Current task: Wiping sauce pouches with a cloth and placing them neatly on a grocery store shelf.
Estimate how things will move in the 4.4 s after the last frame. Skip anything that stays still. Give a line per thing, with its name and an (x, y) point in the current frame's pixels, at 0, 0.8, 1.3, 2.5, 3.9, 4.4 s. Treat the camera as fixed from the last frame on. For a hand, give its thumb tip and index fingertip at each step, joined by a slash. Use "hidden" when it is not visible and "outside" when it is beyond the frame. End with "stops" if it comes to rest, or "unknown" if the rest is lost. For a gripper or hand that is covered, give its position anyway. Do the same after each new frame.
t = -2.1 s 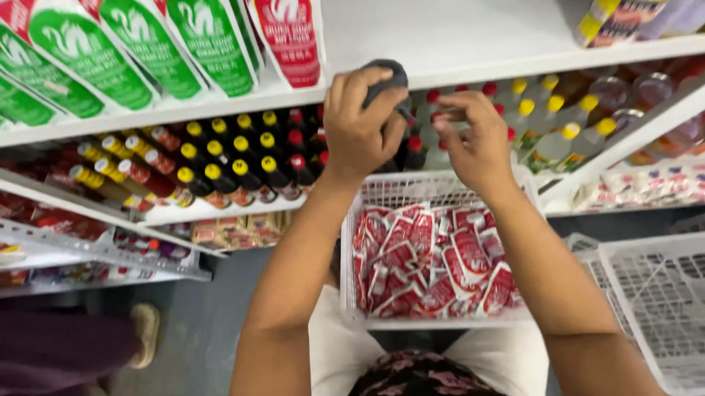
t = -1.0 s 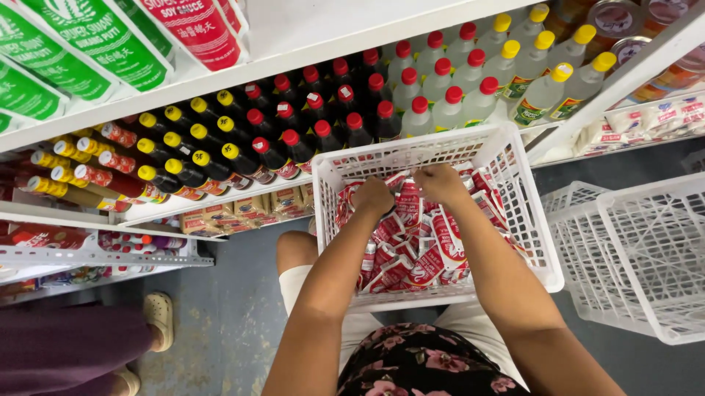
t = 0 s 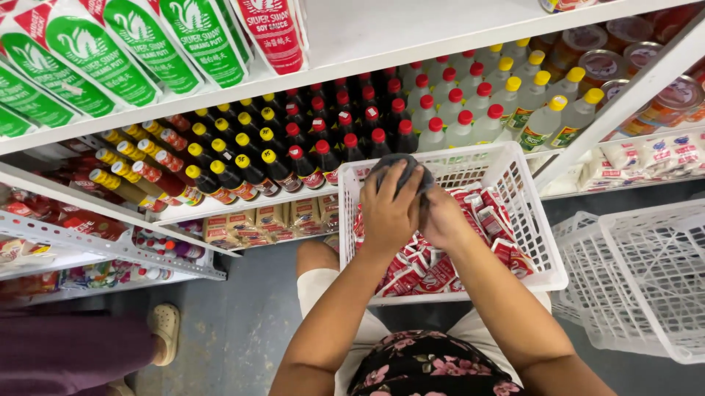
dark gray cloth: (399, 173) (394, 199) (425, 232) (361, 197) (343, 29) (344, 28)
red soy sauce pouch: (420, 198) (435, 212) (442, 193) (398, 170) outside outside
left hand: (416, 195)/(420, 169) (385, 194)/(389, 176) (421, 249)/(433, 231) (367, 174)/(377, 163) (346, 39)/(344, 26) (352, 40)/(347, 25)
right hand: (423, 181)/(406, 171) (439, 167)/(416, 173) (469, 147)/(441, 170) (400, 189)/(406, 153) outside outside

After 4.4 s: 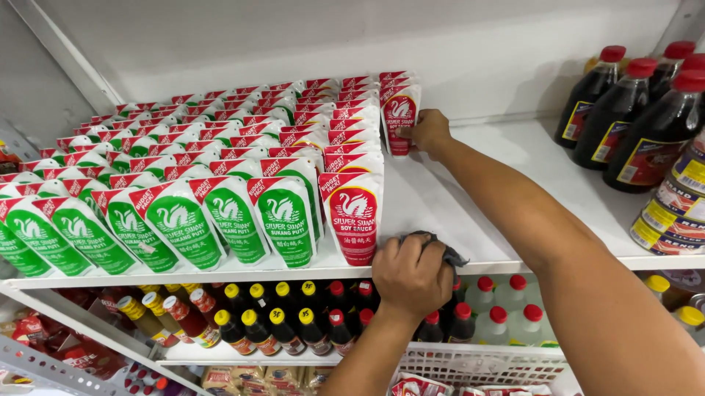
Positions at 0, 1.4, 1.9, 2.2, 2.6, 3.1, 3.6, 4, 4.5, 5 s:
dark gray cloth: (436, 247) outside outside outside outside (495, 371) (488, 393) outside (469, 348) (481, 395)
red soy sauce pouch: hidden outside outside outside (480, 383) (479, 351) (482, 362) (461, 384) (474, 388) (492, 360)
left hand: (441, 258)/(439, 246) (476, 395)/(478, 386) outside outside/(464, 387) outside (502, 393)/(508, 369) outside/(482, 381) (458, 385)/(444, 370) (483, 365)/(461, 328) outside
right hand: (396, 131)/(405, 128) (490, 366)/(489, 365) (495, 369)/(493, 377) (495, 360)/(493, 369) (504, 356)/(463, 353) (500, 371)/(474, 360) (528, 361)/(480, 342) (509, 369)/(480, 343) (496, 363)/(462, 354) (522, 349)/(481, 339)

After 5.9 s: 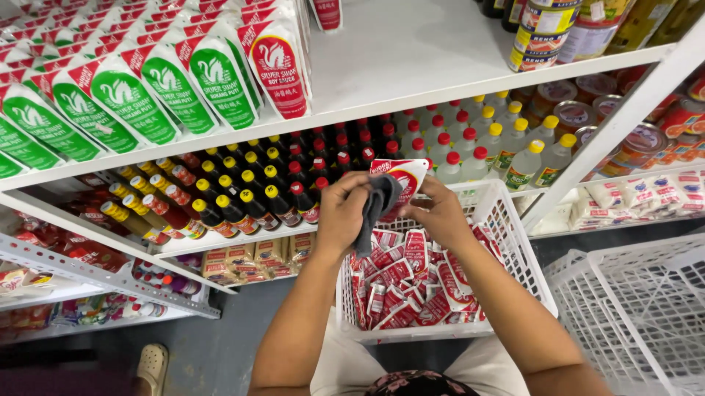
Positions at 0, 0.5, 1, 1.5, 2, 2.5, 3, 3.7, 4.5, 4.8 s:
dark gray cloth: (377, 206) (329, 96) (342, 98) (341, 95) (343, 96) (338, 88) (365, 229) (365, 246) stops
red soy sauce pouch: (401, 185) (383, 40) outside outside outside (308, 78) stops
red soy sauce pouch: hidden hidden hidden hidden hidden hidden hidden hidden (393, 258) (393, 224)
left hand: (369, 188)/(382, 183) (321, 111)/(324, 91) (362, 102)/(349, 100) (361, 99)/(348, 103) (362, 97)/(350, 102) (361, 97)/(347, 95) (372, 233)/(368, 230) (376, 248)/(372, 246) (366, 245)/(364, 242) (367, 240)/(361, 234)
right hand: (402, 205)/(400, 182) (391, 74)/(403, 73) outside (316, 7)/(325, 7) (318, 7)/(326, 4) (345, 1)/outside (389, 243)/(383, 231) (396, 277)/(398, 256) (396, 260)/(392, 252) (393, 233)/(392, 214)

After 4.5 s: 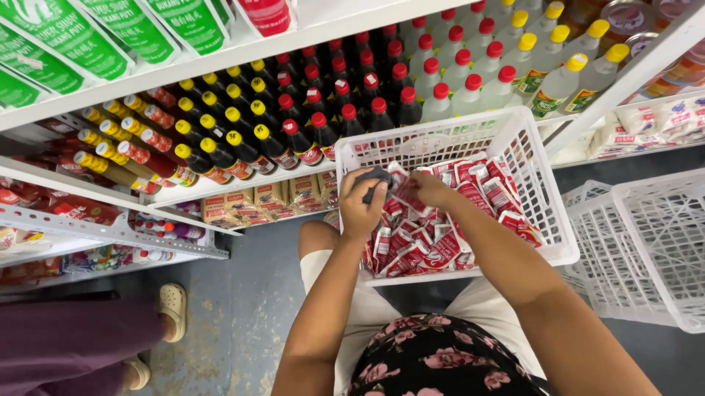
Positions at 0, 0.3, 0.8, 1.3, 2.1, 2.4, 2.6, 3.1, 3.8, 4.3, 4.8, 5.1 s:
dark gray cloth: (374, 181) (380, 181) (390, 176) (423, 185) (423, 179) (465, 181) (456, 212) (380, 196) (368, 156) (305, 11) (366, 7) (359, 13)
red soy sauce pouch: (405, 191) (414, 156) (417, 192) (432, 155) (457, 191) (464, 202) (477, 167) (433, 162) (408, 165) (442, 19) outside outside
left hand: (383, 183)/(380, 179) (386, 178)/(379, 170) (406, 185)/(399, 170) (437, 205)/(437, 180) (432, 190)/(435, 168) (469, 202)/(480, 175) (459, 233)/(472, 207) (382, 190)/(377, 167) (386, 138)/(384, 128) (331, 20)/outside (374, 31)/outside (378, 39)/(366, 10)
right hand: (409, 194)/(405, 184) (415, 167)/(414, 144) (438, 171)/(415, 165) (480, 162)/(440, 128) (438, 150)/(406, 147) (452, 145)/(419, 127) (473, 145)/(453, 141) (464, 122)/(446, 138) (405, 203)/(409, 156) (414, 92)/(429, 64) outside outside

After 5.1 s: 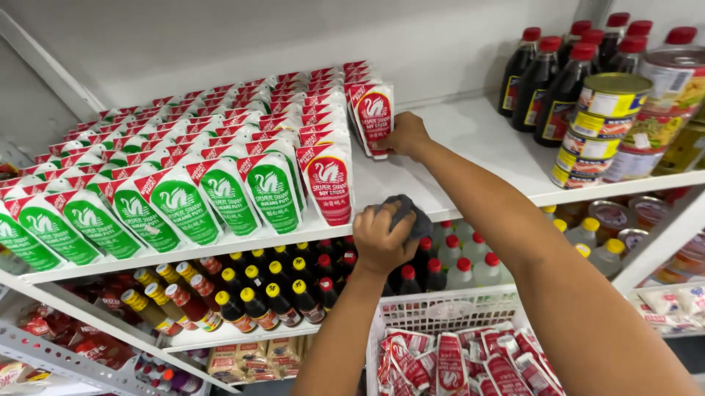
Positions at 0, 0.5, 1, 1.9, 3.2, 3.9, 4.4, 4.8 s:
dark gray cloth: (408, 215) (410, 215) (408, 214) (447, 342) (412, 339) (472, 336) (454, 350) (438, 360)
red soy sauce pouch: (374, 119) (370, 118) (370, 117) hidden hidden hidden (432, 197) (432, 197)
red soy sauce pouch: (449, 363) (449, 363) (449, 363) (449, 363) (460, 363) (495, 331) (513, 333) (489, 356)
left hand: (420, 229)/(413, 213) (421, 230)/(416, 214) (420, 226)/(415, 212) (447, 358)/(451, 340) (422, 352)/(419, 335) (483, 364)/(483, 335) (462, 367)/(457, 341) (457, 352)/(450, 333)
right hand: (375, 146)/(383, 136) (373, 149)/(386, 136) (374, 150)/(392, 117) (462, 355)/(456, 334) (463, 339)/(454, 345) (488, 335)/(464, 323) (520, 313)/(493, 289) (512, 326)/(481, 304)

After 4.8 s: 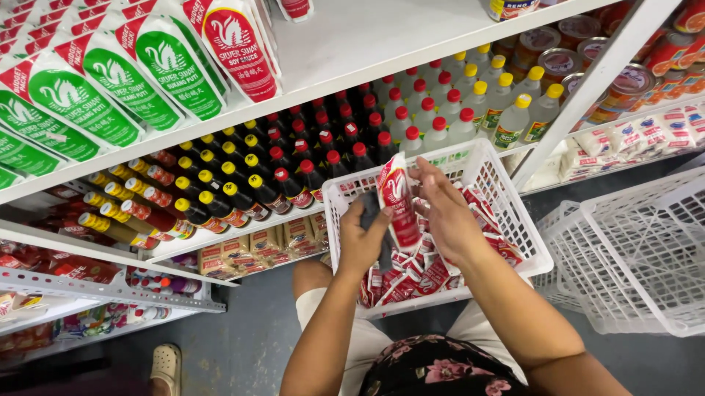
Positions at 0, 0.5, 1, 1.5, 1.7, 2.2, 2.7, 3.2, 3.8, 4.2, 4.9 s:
dark gray cloth: (372, 220) (370, 186) (411, 225) (369, 196) (363, 197) (332, 167) (324, 73) (327, 76) (327, 75) (328, 73) (348, 148)
red soy sauce pouch: (398, 201) (406, 212) (430, 180) (403, 201) (401, 204) (366, 167) outside outside outside outside outside
left hand: (390, 209)/(383, 194) (389, 194)/(370, 171) (419, 244)/(424, 217) (382, 197)/(368, 170) (376, 191)/(361, 178) (341, 151)/(324, 144) (329, 88)/(321, 60) (334, 84)/(325, 70) (337, 85)/(327, 70) (338, 82)/(327, 68) (345, 160)/(345, 140)
right hand: (438, 175)/(412, 161) (427, 175)/(397, 181) (458, 149)/(425, 135) (417, 160)/(393, 173) (412, 162)/(395, 175) (379, 169)/(374, 159) outside outside outside outside (393, 114)/(396, 106)

